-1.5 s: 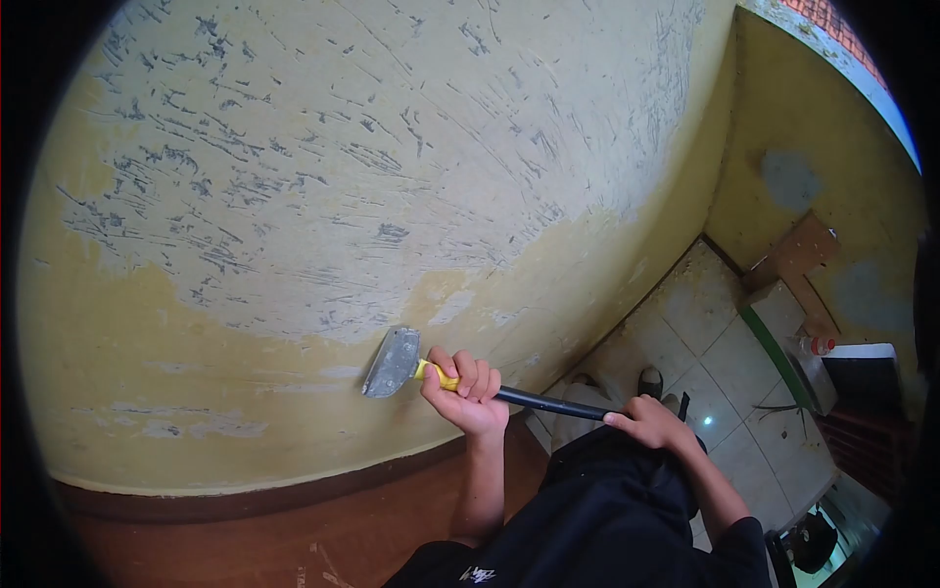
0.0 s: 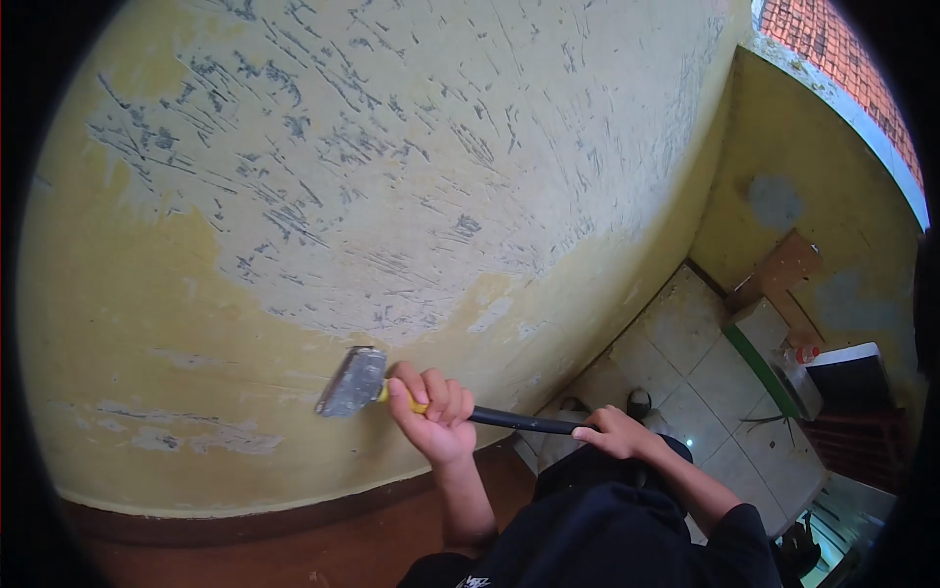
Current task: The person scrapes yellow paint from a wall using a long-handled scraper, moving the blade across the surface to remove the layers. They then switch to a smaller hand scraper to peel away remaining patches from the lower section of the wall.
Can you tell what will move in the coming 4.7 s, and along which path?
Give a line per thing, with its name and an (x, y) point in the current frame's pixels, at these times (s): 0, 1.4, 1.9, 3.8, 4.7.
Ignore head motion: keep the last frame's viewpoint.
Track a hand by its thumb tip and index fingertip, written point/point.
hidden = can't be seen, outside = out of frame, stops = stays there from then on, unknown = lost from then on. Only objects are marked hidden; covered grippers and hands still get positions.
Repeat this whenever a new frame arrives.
long-handled scraper with black and yellow handle: (477, 415) (533, 397) (523, 400) (533, 392) (497, 387)
left hand: (385, 378)/(419, 400) (466, 357)/(493, 378) (456, 355)/(482, 383) (475, 349)/(497, 374) (422, 337)/(446, 366)
right hand: (573, 433)/(600, 439) (621, 421)/(647, 432) (611, 425)/(634, 433) (613, 419)/(637, 431) (582, 412)/(605, 419)

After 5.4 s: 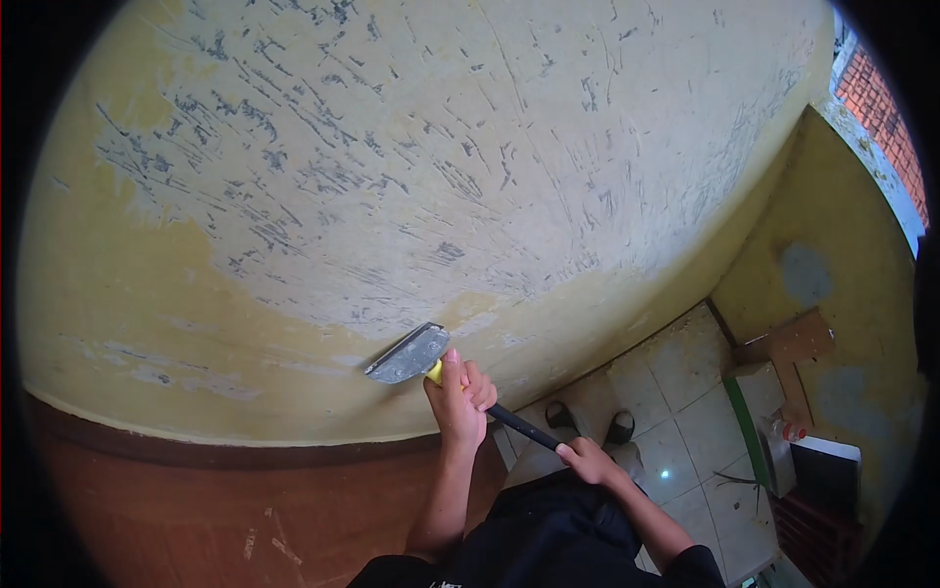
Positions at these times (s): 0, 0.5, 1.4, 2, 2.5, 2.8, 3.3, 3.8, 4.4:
long-handled scraper with black and yellow handle: (493, 409) (491, 412) (481, 403) (489, 407) (491, 407) (480, 408) (505, 402) (481, 410) (585, 478)
right hand: (556, 448)/(574, 463) (553, 450)/(572, 466) (551, 441)/(571, 456) (555, 449)/(575, 463) (557, 448)/(579, 462) (544, 449)/(566, 462) (566, 440)/(584, 456) (557, 436)/(571, 442) (615, 495)/(630, 503)

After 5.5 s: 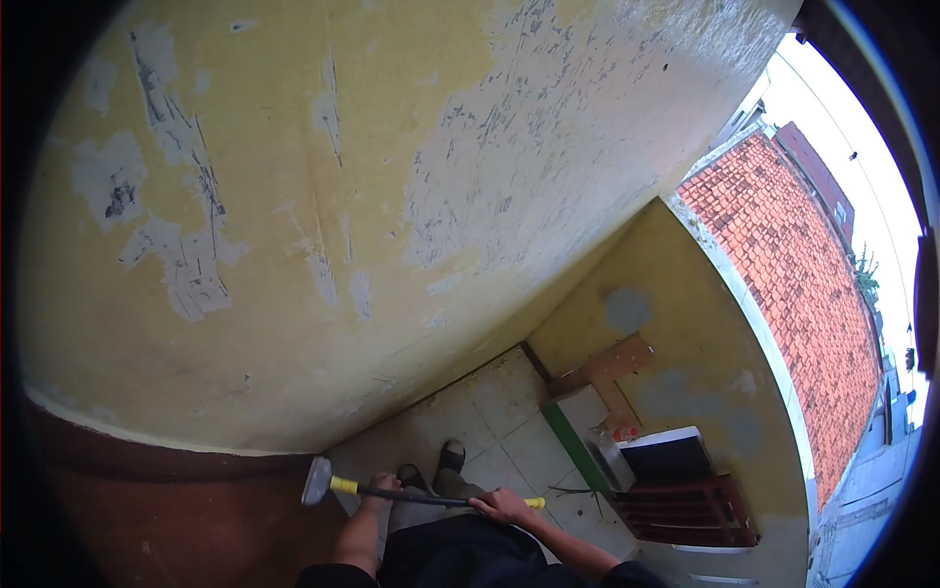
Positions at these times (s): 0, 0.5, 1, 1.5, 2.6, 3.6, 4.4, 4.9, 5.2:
long-handled scraper with black and yellow handle: (423, 498) (449, 499) (502, 450) (497, 406) (439, 387) (437, 396) (436, 394) (441, 378) (442, 379)
left hand: (393, 476)/(395, 476) (424, 455)/(427, 458) (480, 429)/(486, 428) (486, 386)/(503, 368) (414, 319)/(435, 338) unknown
right hand: (474, 502)/(479, 506) (498, 504)/(505, 507) (557, 467)/(560, 477) (524, 438)/(532, 449) (459, 432)/(462, 451) (458, 430)/(462, 448) stops

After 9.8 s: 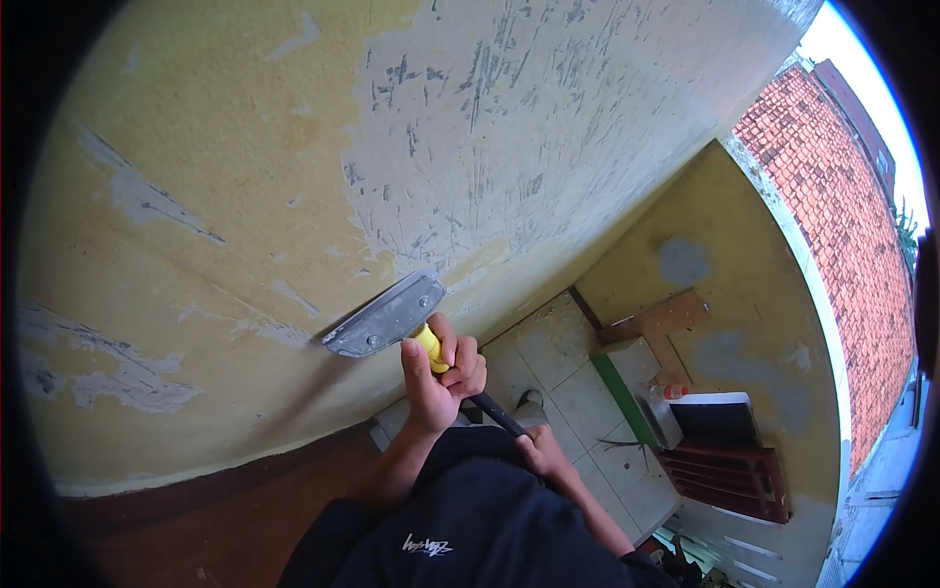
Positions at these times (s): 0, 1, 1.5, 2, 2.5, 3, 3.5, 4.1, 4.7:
left hand: (394, 337)/(446, 360) (373, 331)/(434, 355) (394, 327)/(449, 355) (403, 323)/(457, 352) (385, 311)/(452, 341) (412, 314)/(465, 343) (409, 315)/(465, 345) (409, 314)/(465, 347) (397, 309)/(460, 340)
right hand: (514, 437)/(528, 446) (507, 437)/(523, 446) (516, 442)/(531, 452) (524, 448)/(536, 460) (522, 438)/(535, 450) (530, 436)/(544, 448) (530, 441)/(543, 453) (534, 448)/(548, 462) (535, 435)/(549, 448)

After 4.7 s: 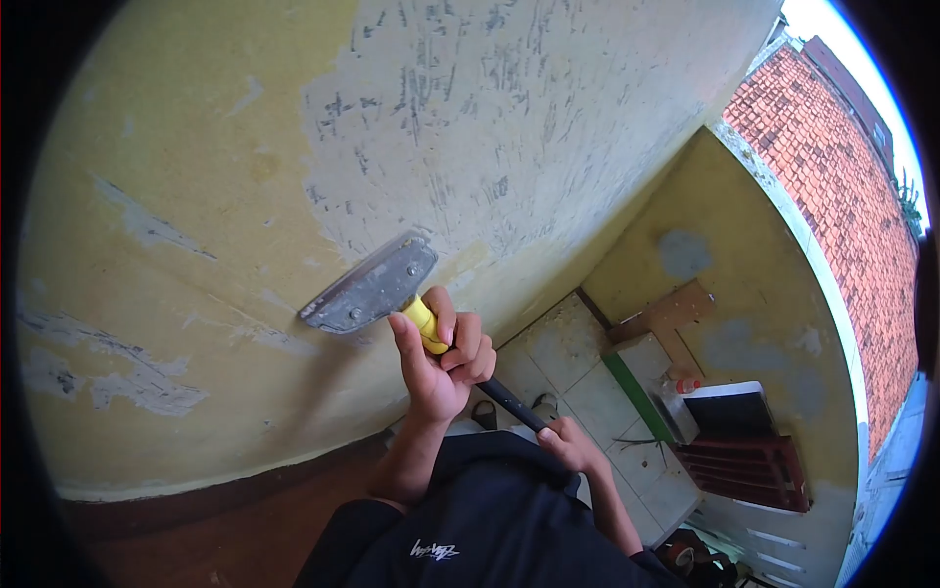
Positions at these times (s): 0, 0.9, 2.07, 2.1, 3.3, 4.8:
left hand: (384, 311)/(445, 337) (415, 314)/(464, 339) unknown
right hand: (538, 432)/(555, 445) (539, 435)/(554, 449) (542, 442)/(561, 457) (541, 441)/(560, 457) (531, 446)/(547, 460) (528, 441)/(540, 458)

